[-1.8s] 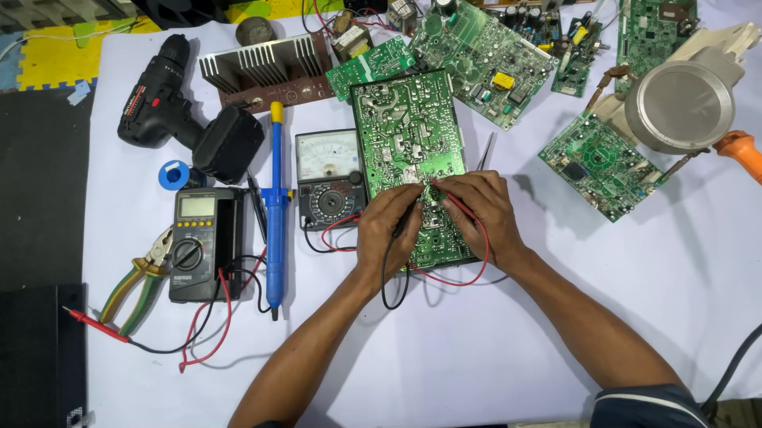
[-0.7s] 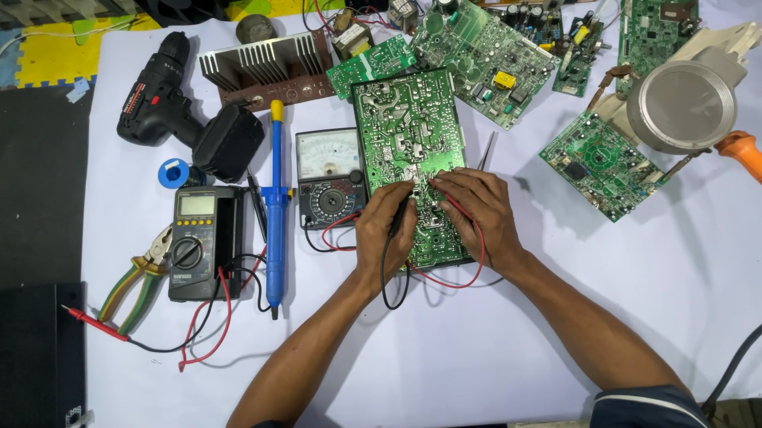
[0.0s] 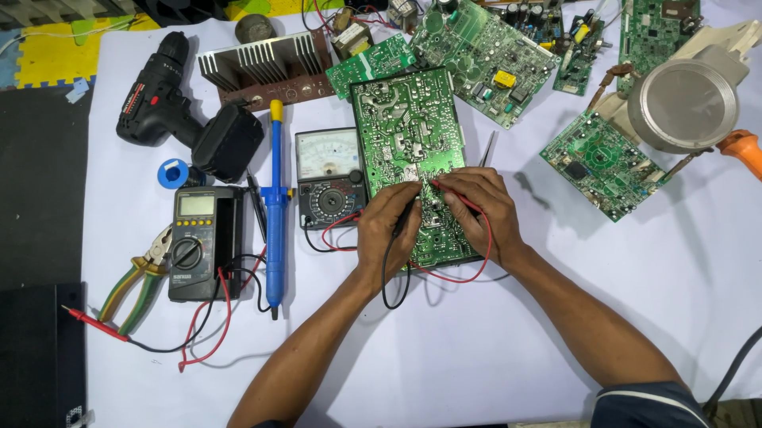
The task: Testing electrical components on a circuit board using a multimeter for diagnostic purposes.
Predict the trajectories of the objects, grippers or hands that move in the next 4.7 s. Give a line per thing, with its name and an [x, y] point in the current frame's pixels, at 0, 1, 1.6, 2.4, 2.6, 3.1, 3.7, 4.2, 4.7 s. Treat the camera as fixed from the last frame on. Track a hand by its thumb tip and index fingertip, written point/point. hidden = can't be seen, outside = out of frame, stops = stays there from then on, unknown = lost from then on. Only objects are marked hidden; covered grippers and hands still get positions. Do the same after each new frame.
red multimeter probe: [454, 193] [458, 195] [462, 194] [463, 195] [465, 194] [466, 194] [462, 201] stops

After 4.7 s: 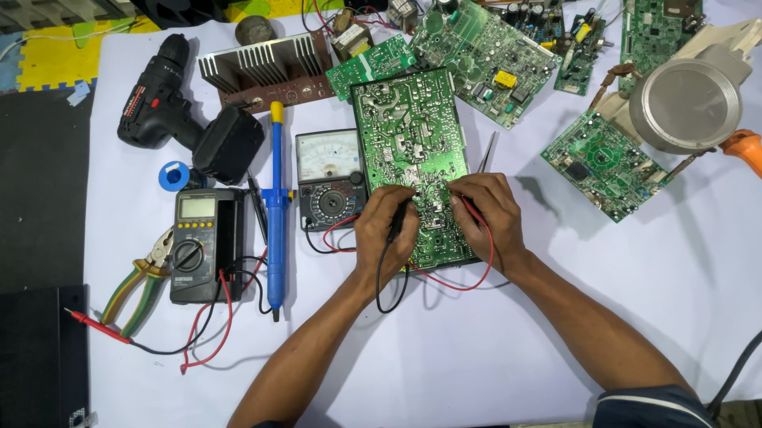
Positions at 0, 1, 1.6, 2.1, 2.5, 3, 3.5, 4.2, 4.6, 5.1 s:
red multimeter probe: [466, 204] [444, 216] [438, 221] stops
black multimeter probe: [399, 216] [404, 228] [415, 218] [407, 220] [405, 219] [405, 223] [405, 248] [397, 236] stops
long metal tweezers: [485, 162] [485, 162] [481, 169] [479, 175] [477, 179] [519, 157] [484, 242] [492, 243] [495, 248] [502, 241]
left hand: [411, 202]/[415, 193] [417, 206]/[426, 190] [425, 218]/[437, 201] [414, 216]/[427, 203] [413, 215]/[426, 202] [417, 227]/[419, 216] [431, 229]/[432, 214] [411, 215]/[418, 198] stops
right hand: [454, 196]/[449, 188] [458, 207]/[440, 191] [479, 187]/[470, 169] [470, 206]/[475, 171] [479, 201]/[486, 185] [514, 177]/[521, 159] [454, 238]/[460, 223] [438, 213]/[444, 203] [443, 209]/[449, 204] [448, 208]/[452, 205]

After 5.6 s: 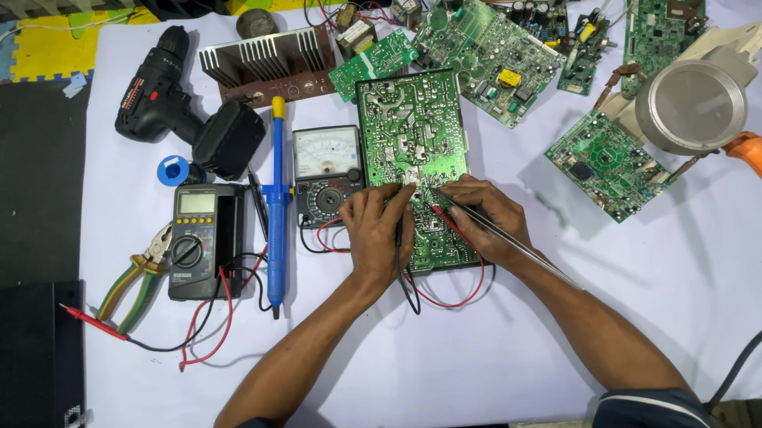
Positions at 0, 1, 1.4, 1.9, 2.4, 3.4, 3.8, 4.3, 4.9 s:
long metal tweezers: [506, 238] [505, 237] [498, 245] [498, 228] [501, 242] [506, 238] [515, 234] [521, 243] [514, 241]
left hand: [406, 204]/[415, 187] [401, 209]/[411, 192] [401, 210]/[411, 193] [399, 206]/[409, 190] [403, 203]/[405, 189] [402, 202]/[405, 193] [402, 203]/[405, 194] [401, 209]/[407, 203] [405, 207]/[410, 203]
right hand: [447, 207]/[452, 203] [450, 204]/[455, 199] [441, 211]/[447, 200] [438, 205]/[441, 200] [448, 205]/[454, 197] [449, 205]/[454, 198] [453, 204]/[456, 201] [450, 223]/[455, 220] [447, 221]/[451, 213]

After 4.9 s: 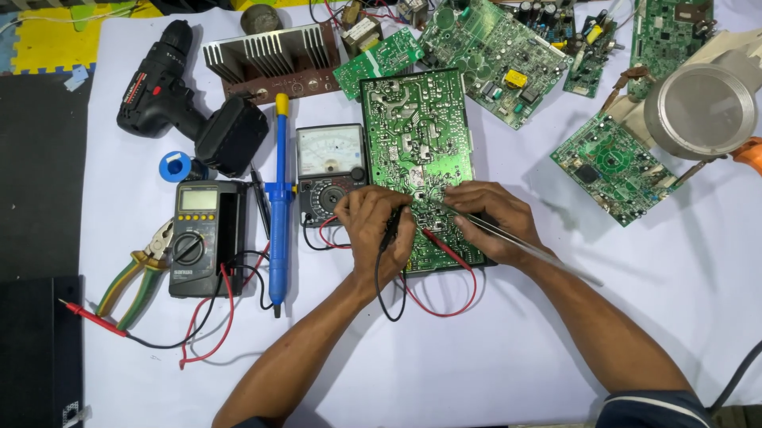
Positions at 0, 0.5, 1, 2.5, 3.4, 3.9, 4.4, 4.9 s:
black multimeter probe: [391, 229] [390, 229] [383, 213] [395, 220] stops
long metal tweezers: [518, 241] [517, 243] [523, 241] [499, 190] [495, 189] stops
left hand: [408, 205]/[413, 202] [412, 205]/[415, 203] [395, 194]/[392, 183] [409, 199]/[410, 190] stops
right hand: [450, 220]/[455, 212] [456, 211]/[459, 205] [446, 222]/[449, 217] [441, 158]/[442, 157] [446, 151]/[446, 150] [436, 156]/[439, 150] stops

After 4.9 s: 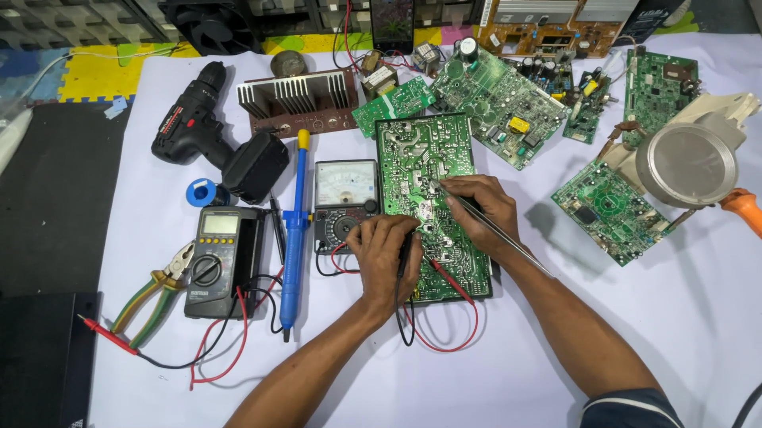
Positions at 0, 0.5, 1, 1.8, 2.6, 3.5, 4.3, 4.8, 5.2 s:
long metal tweezers: [495, 229] [495, 227] [499, 226] [492, 231] [479, 219] [482, 225] [480, 228] [486, 230] [486, 232]
right hand: [446, 197]/[447, 191] [448, 193]/[450, 188] [448, 194]/[448, 190] [439, 199]/[441, 195] [439, 201]/[437, 194] [432, 210]/[429, 196] stops

